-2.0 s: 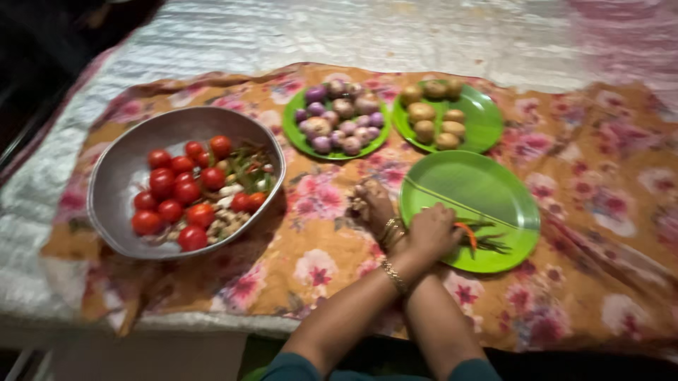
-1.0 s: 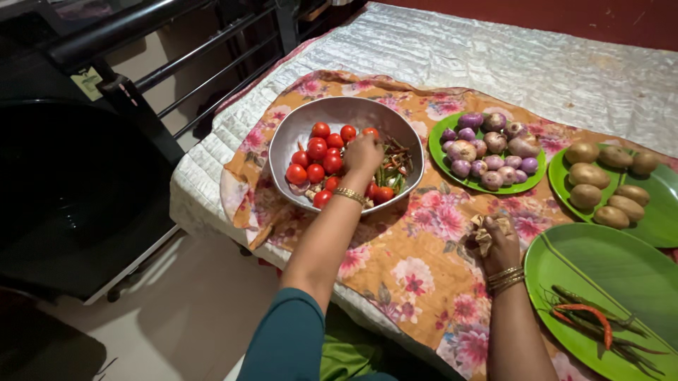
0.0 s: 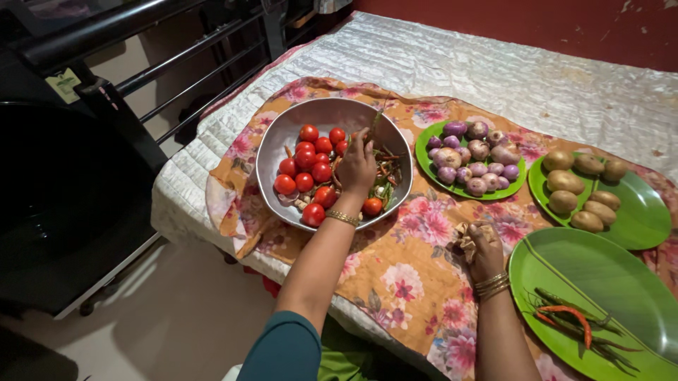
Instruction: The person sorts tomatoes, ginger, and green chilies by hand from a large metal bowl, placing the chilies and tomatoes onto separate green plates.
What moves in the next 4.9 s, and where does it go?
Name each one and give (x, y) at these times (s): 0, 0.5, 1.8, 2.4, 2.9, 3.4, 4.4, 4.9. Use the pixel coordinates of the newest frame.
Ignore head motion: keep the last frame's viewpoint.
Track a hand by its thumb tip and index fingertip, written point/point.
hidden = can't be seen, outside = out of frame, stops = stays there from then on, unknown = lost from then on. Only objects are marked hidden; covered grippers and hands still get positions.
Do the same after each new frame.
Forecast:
crumpled beige wiping cloth: (467, 240) (472, 236) (466, 259) (460, 259) (460, 261) (460, 262) (463, 264) (466, 261)
long brownish-green chili: (374, 122) (457, 196) (463, 236) (456, 232) (453, 224) (450, 223) (430, 222) (432, 221)
left hand: (370, 143)/(366, 128) (465, 205)/(468, 193) (468, 231)/(480, 236) (455, 220)/(459, 221) (441, 207)/(453, 209) (437, 205)/(442, 205) (421, 194)/(429, 201) (433, 201)/(444, 211)
right hand: (472, 227)/(473, 225) (488, 222)/(479, 220) (475, 232)/(462, 245) (463, 234)/(457, 246) (462, 237)/(454, 247) (462, 236)/(453, 247) (461, 242)/(455, 253) (468, 235)/(462, 245)

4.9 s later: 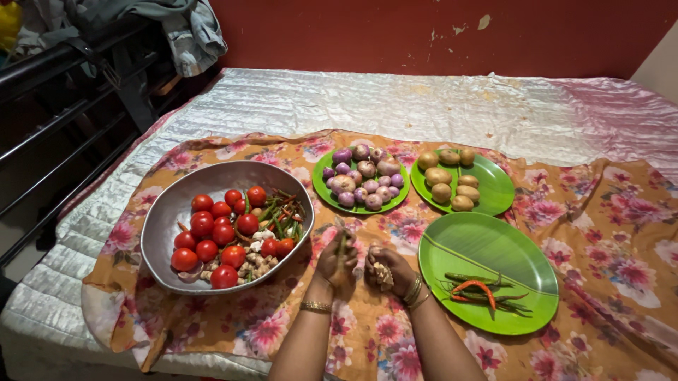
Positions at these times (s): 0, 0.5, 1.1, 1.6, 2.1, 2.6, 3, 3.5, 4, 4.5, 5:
crumpled beige wiping cloth: (380, 273) (386, 259) (382, 251) (379, 251) (375, 255) (383, 254) (385, 248) (382, 246) (377, 251) (387, 251) (394, 244)
long brownish-green chili: (342, 248) (382, 272) (371, 276) (383, 273) (355, 242) (332, 233) (381, 264) (378, 273) (357, 241) (354, 233) (382, 253)
left hand: (337, 229)/(349, 235) (373, 249)/(379, 245) (368, 244)/(376, 242) (368, 243)/(376, 241) (336, 229)/(344, 229) (316, 228)/(323, 227) (370, 241)/(367, 243) (369, 240)/(372, 239) (340, 231)/(345, 229) (322, 228)/(325, 225) (367, 243)/(372, 240)
right hand: (375, 250)/(373, 260) (389, 236)/(374, 236) (378, 245)/(372, 235) (375, 248)/(373, 235) (370, 250)/(369, 237) (384, 253)/(380, 236) (396, 239)/(389, 229) (375, 250)/(378, 233) (372, 252)/(373, 237) (389, 247)/(385, 233) (407, 234)/(397, 228)

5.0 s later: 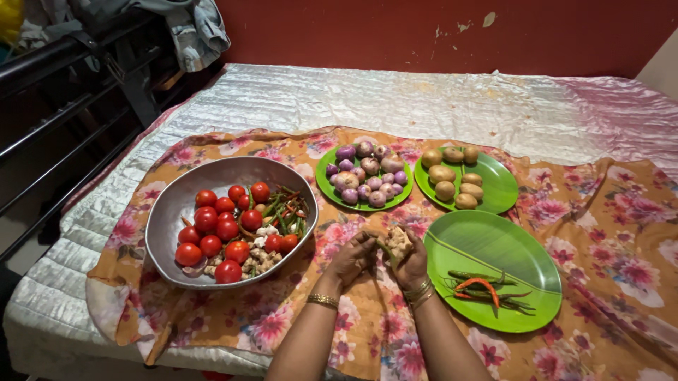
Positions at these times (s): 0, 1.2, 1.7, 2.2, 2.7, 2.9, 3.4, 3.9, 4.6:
crumpled beige wiping cloth: (397, 241) (378, 253) (388, 243) (382, 246) (382, 247) (381, 247) (384, 247) (387, 243) (386, 252)
long brownish-green chili: (386, 250) (352, 232) (381, 248) (378, 260) (358, 235) (358, 232) (350, 231) (386, 230) (394, 229)
left hand: (371, 240)/(376, 237) (329, 225)/(329, 223) (359, 230)/(359, 236) (367, 233)/(371, 230) (334, 227)/(334, 225) (339, 222)/(340, 221) (339, 224)/(345, 220) (381, 240)/(386, 246) (379, 241)/(389, 246)
right hand: (410, 232)/(400, 225) (378, 248)/(375, 247) (400, 232)/(391, 228) (377, 245)/(376, 235) (376, 248)/(377, 237) (377, 248)/(377, 238) (377, 246)/(379, 238) (389, 235)/(385, 229) (394, 231)/(387, 233)

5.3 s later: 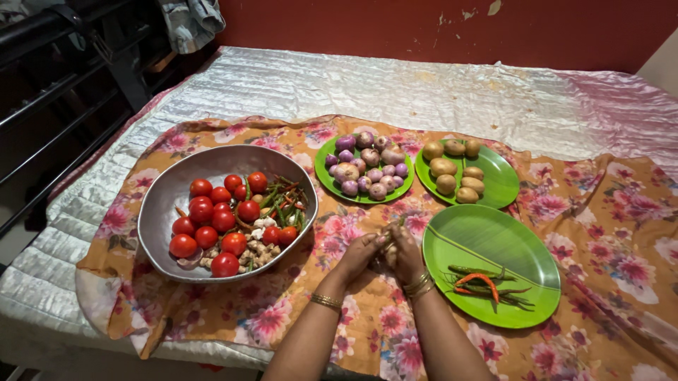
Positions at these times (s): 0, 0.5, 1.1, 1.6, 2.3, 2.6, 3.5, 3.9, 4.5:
crumpled beige wiping cloth: (389, 250) (389, 251) (389, 251) (389, 251) (394, 247) (398, 246) (385, 266) (380, 265) (379, 262)
long brownish-green chili: (393, 231) (395, 230) (392, 232) (392, 232) (390, 232) (393, 235) (380, 251) (368, 240) (352, 229)
left hand: (383, 237)/(385, 247) (374, 235)/(382, 239) (375, 236)/(375, 244) (374, 235)/(374, 243) (377, 235)/(377, 245) (381, 240)/(376, 250) (374, 235)/(384, 233) (361, 225)/(367, 226) (327, 217)/(332, 216)
right hand: (401, 226)/(391, 229) (397, 226)/(391, 229) (392, 231)/(389, 233) (394, 231)/(390, 232) (404, 228)/(398, 226) (410, 225)/(402, 223) (385, 236)/(373, 241) (374, 241)/(368, 248) (373, 241)/(371, 252)

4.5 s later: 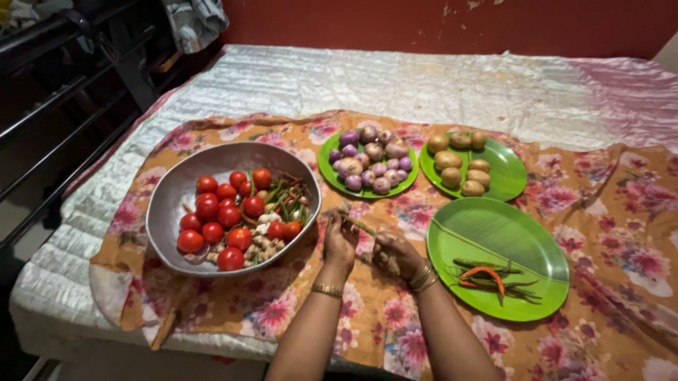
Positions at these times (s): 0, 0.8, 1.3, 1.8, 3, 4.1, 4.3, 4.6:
crumpled beige wiping cloth: (386, 257) (397, 246) (398, 235) (405, 246) (403, 248) (399, 242) (399, 243) (392, 240)
long brownish-green chili: (359, 224) (344, 225) (432, 236) (501, 255) (488, 248) (478, 256) stops
left hand: (334, 213)/(339, 212) (332, 214)/(340, 213) (404, 243)/(397, 237) (486, 262)/(482, 250) (470, 245)/(453, 221) (316, 184)/(313, 174) (292, 193)/(284, 190) (293, 206)/(280, 203)
right hand: (380, 237)/(378, 247) (407, 232)/(403, 241) (395, 224)/(394, 222) (409, 223)/(406, 232) (405, 224)/(404, 234) (404, 227)/(403, 219) (403, 227)/(402, 219) (392, 230)/(395, 221)

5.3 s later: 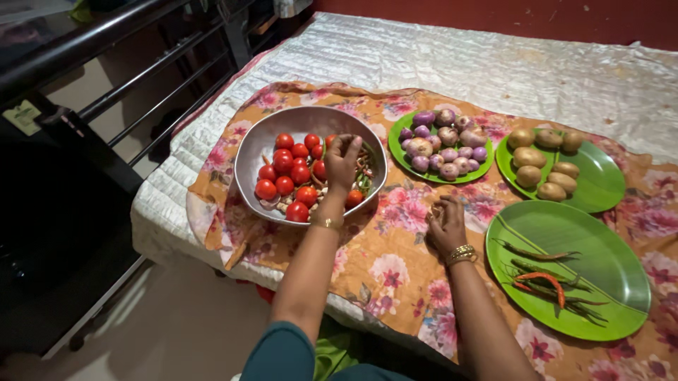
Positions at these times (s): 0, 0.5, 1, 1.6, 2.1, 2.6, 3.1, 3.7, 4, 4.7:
crumpled beige wiping cloth: (434, 216) (460, 217) (445, 217) (435, 226) (434, 229) (437, 229) (456, 215) (442, 215) (444, 215) (438, 217)
short green chili: hidden (446, 230) (438, 226) (434, 219) (431, 215) (426, 204) (439, 216) (430, 210) (432, 212) (425, 209)
left hand: (358, 137)/(356, 137) (438, 216)/(438, 216) (443, 214)/(443, 213) (438, 212)/(440, 215) (413, 193)/(420, 193) (406, 190)/(409, 191) (438, 214)/(438, 212) (432, 209)/(437, 203) (434, 210)/(439, 207) (417, 201)/(418, 197)
right hand: (434, 218)/(437, 203) (464, 218)/(468, 203) (439, 223)/(448, 199) (433, 227)/(450, 196) (429, 226)/(445, 199) (436, 222)/(451, 199) (461, 223)/(467, 195) (439, 226)/(449, 212) (437, 224)/(445, 219) (431, 229)/(434, 220)

